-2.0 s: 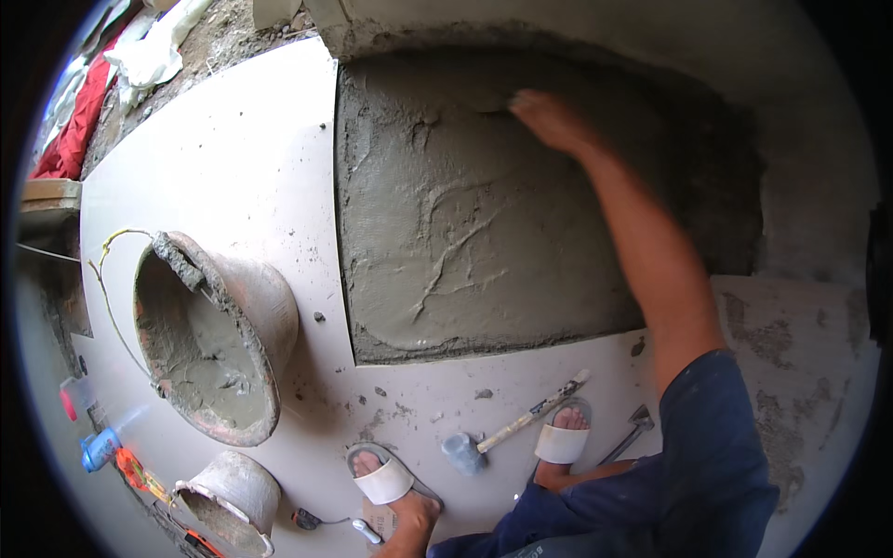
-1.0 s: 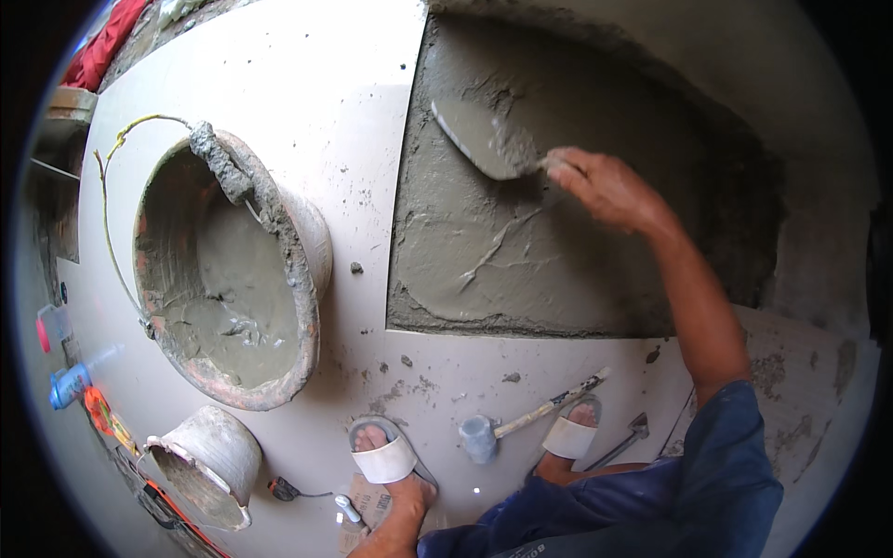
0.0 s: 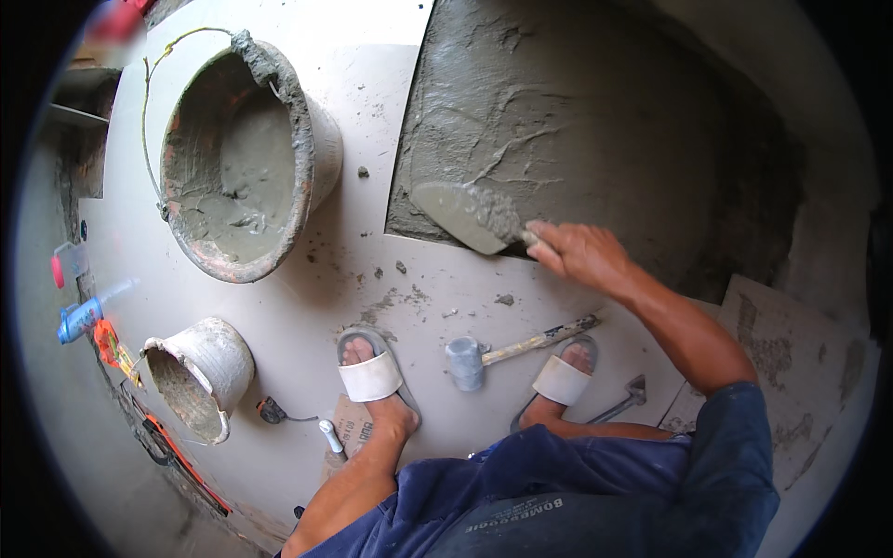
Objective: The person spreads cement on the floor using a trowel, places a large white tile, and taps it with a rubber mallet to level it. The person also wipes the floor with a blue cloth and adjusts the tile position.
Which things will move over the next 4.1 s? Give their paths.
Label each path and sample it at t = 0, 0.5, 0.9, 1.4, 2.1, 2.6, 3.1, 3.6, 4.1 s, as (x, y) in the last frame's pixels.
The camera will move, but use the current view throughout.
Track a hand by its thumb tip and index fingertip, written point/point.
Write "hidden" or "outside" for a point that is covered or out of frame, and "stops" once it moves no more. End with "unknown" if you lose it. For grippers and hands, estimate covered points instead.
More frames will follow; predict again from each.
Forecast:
cement trowel with wooden handle: (488, 223) (734, 272) (706, 244) (585, 326) hidden hidden hidden hidden hidden
large white tile with cement patches on its back: (795, 377) (795, 377) (795, 377) (795, 377) (795, 377) (795, 377) (769, 444) (757, 462) (754, 450)
left hand: (390, 370)/(362, 351) (381, 392)/(369, 383) (336, 379)/(334, 376) (323, 356)/(328, 352) (319, 312)/(326, 303) (367, 238)/(370, 227) (607, 230)/(616, 188) (813, 467)/(828, 447) (811, 454)/(822, 442)
right hand: (537, 251)/(538, 230) (706, 291)/(722, 279) (674, 267)/(689, 264) (689, 246)/(692, 243) (158, 335)/(166, 314) (673, 391)/(681, 367) (804, 472)/(805, 477) (797, 465)/(799, 463) (719, 549)/outside

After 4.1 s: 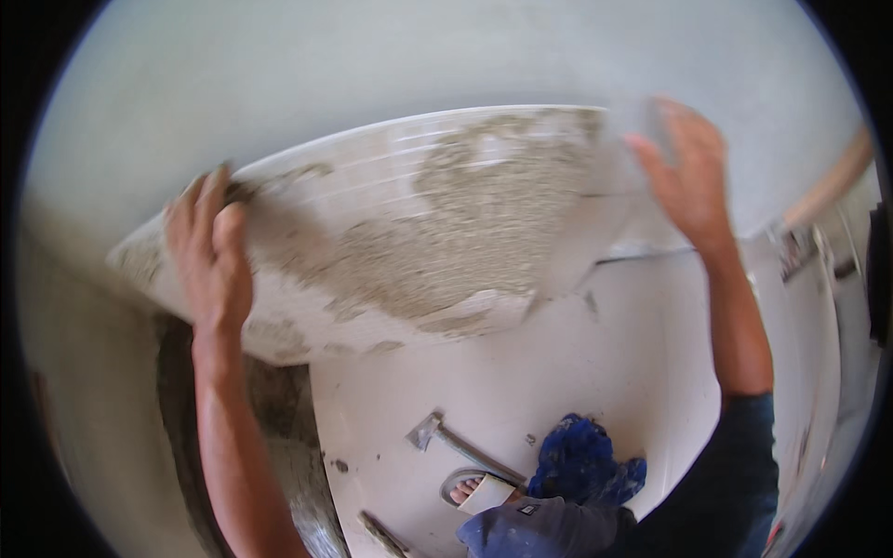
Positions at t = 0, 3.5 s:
large white tile with cement patches on its back: (384, 237) (429, 206)
left hand: (234, 202)/(222, 166) (355, 494)/(344, 497)
right hand: (608, 135)/(633, 93) (640, 21)/(635, 9)

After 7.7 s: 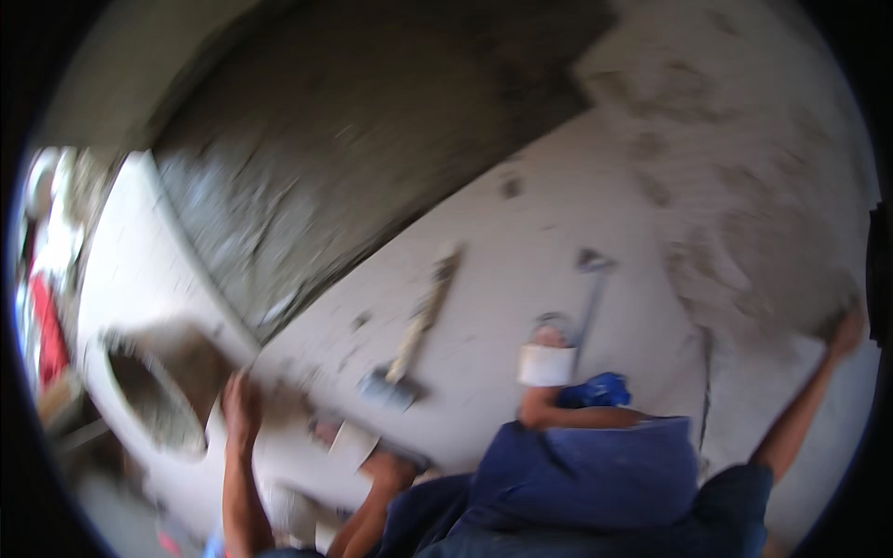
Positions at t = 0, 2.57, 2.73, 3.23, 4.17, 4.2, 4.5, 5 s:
large white tile with cement patches on its back: (739, 188) (737, 166) stops
blue cloth: (596, 392) (596, 392) (590, 406) (678, 525) (340, 405) (322, 405) (255, 354) (277, 328)
left hand: (254, 386)/(247, 374) (300, 218)/(307, 191) (343, 288)/(340, 257) (430, 375)/(424, 351) (449, 361)/(477, 325) (425, 348)/(451, 319) (332, 350)/(355, 333) (351, 357)/(371, 347)
right hand: (859, 301)/(863, 294) (604, 423)/(611, 422) (594, 412)/(594, 411) (702, 530)/(699, 527) (375, 333)/(389, 331) (342, 335)/(351, 326) (286, 351)/(279, 342) (297, 345)/(295, 342)

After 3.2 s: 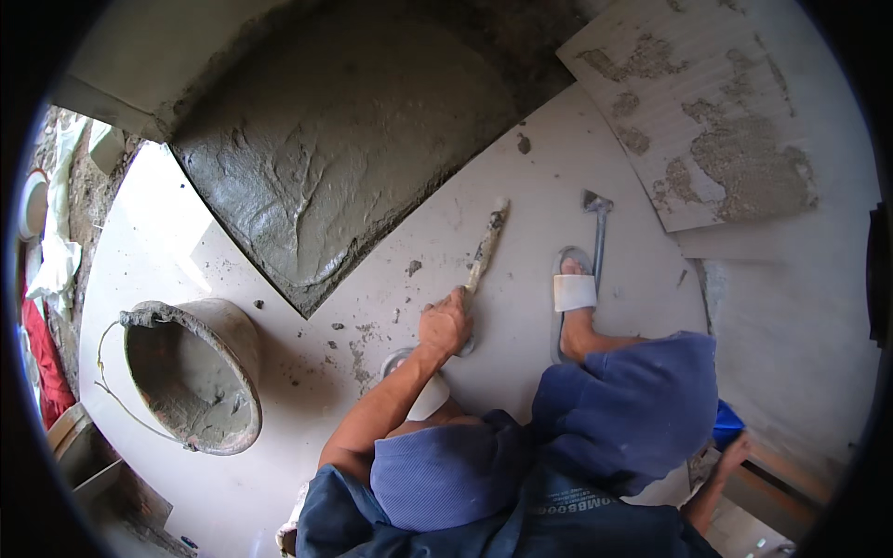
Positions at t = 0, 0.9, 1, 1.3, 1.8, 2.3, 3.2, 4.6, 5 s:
blue cloth: (726, 423) (422, 303) (402, 307) (322, 280) (345, 255) (358, 242) (327, 245) (518, 205) (521, 201)
left hand: (472, 321)/(461, 299) (509, 269)/(518, 247) (483, 268)/(494, 249) (378, 308)/(396, 290) (396, 314)/(410, 305) (436, 296)/(449, 291) (448, 307)/(452, 295) (454, 303)/(461, 300) (452, 300)/(461, 300)
right hand: (746, 432)/(741, 433) (450, 244)/(460, 243) (414, 257)/(420, 250) (332, 315)/(324, 306) (340, 311)/(337, 307) (372, 276)/(370, 273) (358, 292)/(358, 289) (540, 128)/(533, 123) (542, 123)/(539, 119)

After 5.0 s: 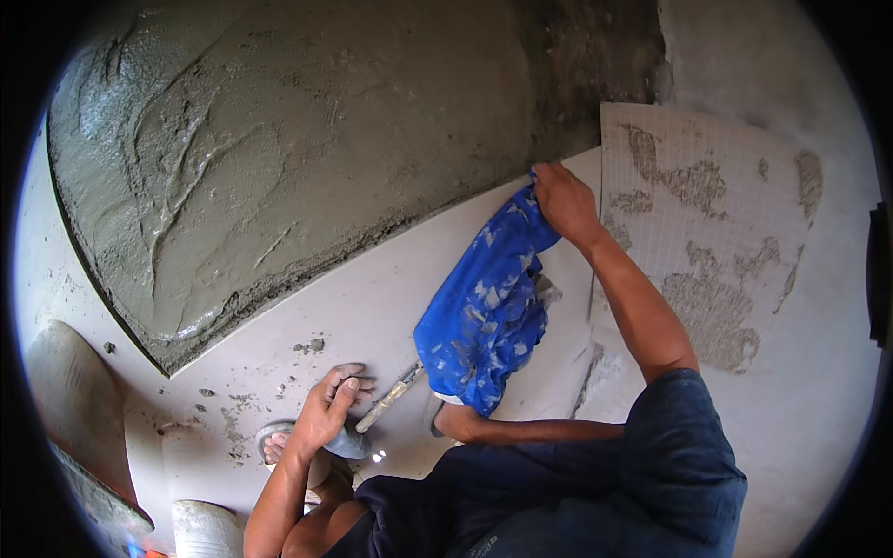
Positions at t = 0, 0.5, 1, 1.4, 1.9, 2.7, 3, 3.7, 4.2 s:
blue cloth: (484, 304) (480, 308) (480, 308) (475, 309) (476, 311) (343, 450) (357, 471) (365, 548) (189, 479)
left hand: (353, 381)/(360, 370) (352, 380)/(362, 372) (354, 380)/(364, 372) (353, 378)/(363, 371) (353, 377)/(363, 369) (354, 415)/(361, 402) (152, 383)/(140, 363) (367, 471)/(385, 429) (182, 490)/(167, 466)
right hand: (540, 183)/(539, 174) (516, 191)/(516, 176) (521, 182)/(522, 171) (518, 185)/(520, 171) (516, 188)/(517, 177) (241, 392)/(237, 363) (198, 440)/(200, 414) unknown

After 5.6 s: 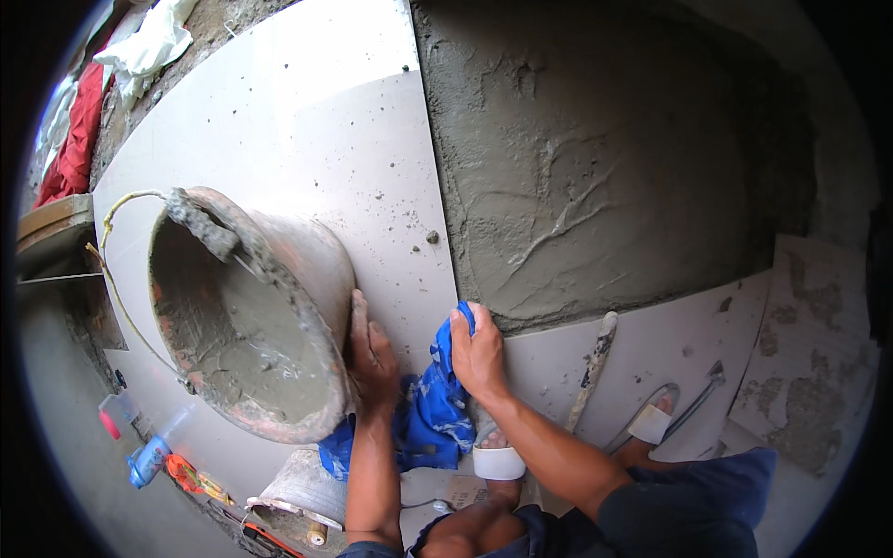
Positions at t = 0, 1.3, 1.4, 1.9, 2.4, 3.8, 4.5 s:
blue cloth: (426, 412) (448, 210) (452, 213) (449, 223) (451, 292) (511, 407) (502, 409)
left hand: (373, 327)/(359, 297) (380, 220)/(353, 194) (381, 219)/(353, 193) (383, 216)/(353, 194) (376, 211)/(347, 187) (506, 414)/(512, 396) (496, 416)/(500, 395)
right hand: (457, 312)/(462, 310) (413, 11)/(427, 19) (418, 13)/(429, 21) (427, 47)/(437, 54) (436, 134)/(448, 144) (510, 338)/(522, 325) (473, 341)/(476, 327)

